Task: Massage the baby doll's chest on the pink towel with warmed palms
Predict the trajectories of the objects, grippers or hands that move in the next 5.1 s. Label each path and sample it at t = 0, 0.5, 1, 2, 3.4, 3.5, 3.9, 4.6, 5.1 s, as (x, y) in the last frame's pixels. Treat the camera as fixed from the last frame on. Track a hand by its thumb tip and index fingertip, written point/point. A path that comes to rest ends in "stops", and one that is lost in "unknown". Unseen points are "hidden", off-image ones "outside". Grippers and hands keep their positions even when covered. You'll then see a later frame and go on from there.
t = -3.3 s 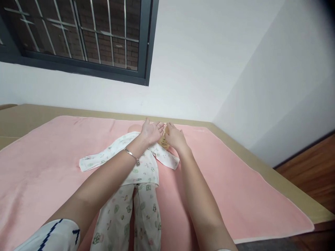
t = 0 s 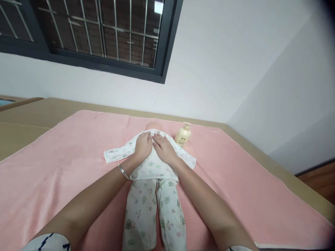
left hand: (152, 136)/(154, 133) (148, 136)/(152, 135) (148, 138)/(152, 136) (153, 140)/(153, 140) (153, 140)/(153, 135) (153, 140)/(153, 134) (154, 140)/(153, 139) stops
right hand: (155, 142)/(152, 136) (153, 146)/(150, 138) (152, 149)/(151, 138) (158, 143)/(154, 137) (158, 141)/(155, 134) (158, 142)/(155, 134) (158, 141)/(156, 134) (159, 139)/(155, 136) (159, 142)/(154, 136)

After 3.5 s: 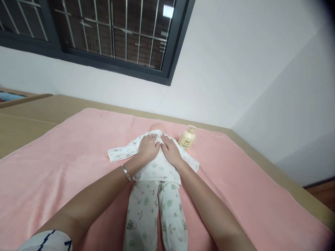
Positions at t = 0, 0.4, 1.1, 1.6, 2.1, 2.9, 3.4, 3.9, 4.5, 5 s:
right hand: (162, 143)/(159, 135) (162, 142)/(160, 135) (163, 140)/(159, 137) (163, 143)/(158, 137) (161, 143)/(157, 138) (161, 143)/(159, 136) (162, 141)/(162, 137) (162, 144)/(158, 144) stops

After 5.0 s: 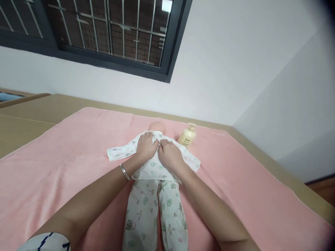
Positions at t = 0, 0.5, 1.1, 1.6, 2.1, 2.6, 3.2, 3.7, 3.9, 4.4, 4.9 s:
left hand: (155, 139)/(154, 133) (155, 139)/(155, 134) (155, 139)/(155, 135) (173, 146)/(173, 137) (176, 114)/(184, 121) (169, 119)/(182, 123) (171, 144)/(177, 135) (157, 127)/(162, 121) (155, 129)/(160, 129) (152, 138)/(156, 136) (153, 139)/(156, 137)
right hand: (161, 144)/(158, 144) (163, 141)/(160, 135) (162, 141)/(160, 134) (185, 133)/(182, 121) (186, 135)/(189, 123) (185, 129)/(179, 124) (174, 149)/(173, 126) (162, 152)/(157, 136) (164, 141)/(157, 135) (158, 142)/(154, 135) (158, 142)/(156, 136)

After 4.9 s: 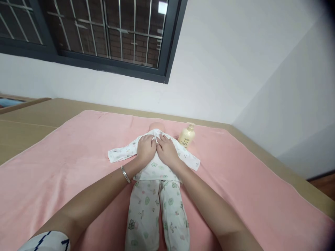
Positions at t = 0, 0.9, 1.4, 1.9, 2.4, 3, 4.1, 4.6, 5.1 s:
right hand: (158, 143)/(155, 136) (161, 140)/(162, 135) (162, 140)/(161, 135) (161, 142)/(160, 140) (160, 145)/(160, 144) (162, 141)/(163, 143) (162, 140)/(163, 142) (160, 144)/(161, 143) (161, 140)/(162, 140)

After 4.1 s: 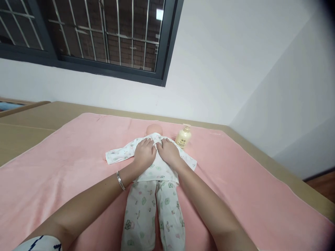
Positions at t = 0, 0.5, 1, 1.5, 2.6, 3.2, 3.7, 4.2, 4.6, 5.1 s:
right hand: (159, 142)/(160, 143) (157, 145)/(158, 144) (158, 142)/(159, 141) (158, 142)/(159, 138) (157, 142)/(156, 137) (156, 143)/(154, 139) (157, 142)/(157, 139) (160, 140)/(157, 138) (156, 145)/(153, 141) (154, 149)/(153, 141)

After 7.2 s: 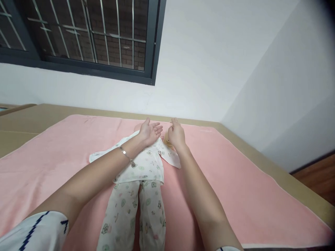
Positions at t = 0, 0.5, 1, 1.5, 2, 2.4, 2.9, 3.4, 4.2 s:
left hand: (148, 117)/(160, 122) (157, 119)/(169, 120) unknown
right hand: (173, 127)/(171, 119) (164, 125)/(162, 121) (142, 135)/(145, 121) (142, 142)/(139, 135) (143, 141)/(144, 135) (141, 142)/(139, 136) (139, 143)/(137, 138) (143, 139)/(143, 135) (147, 139)/(146, 135)

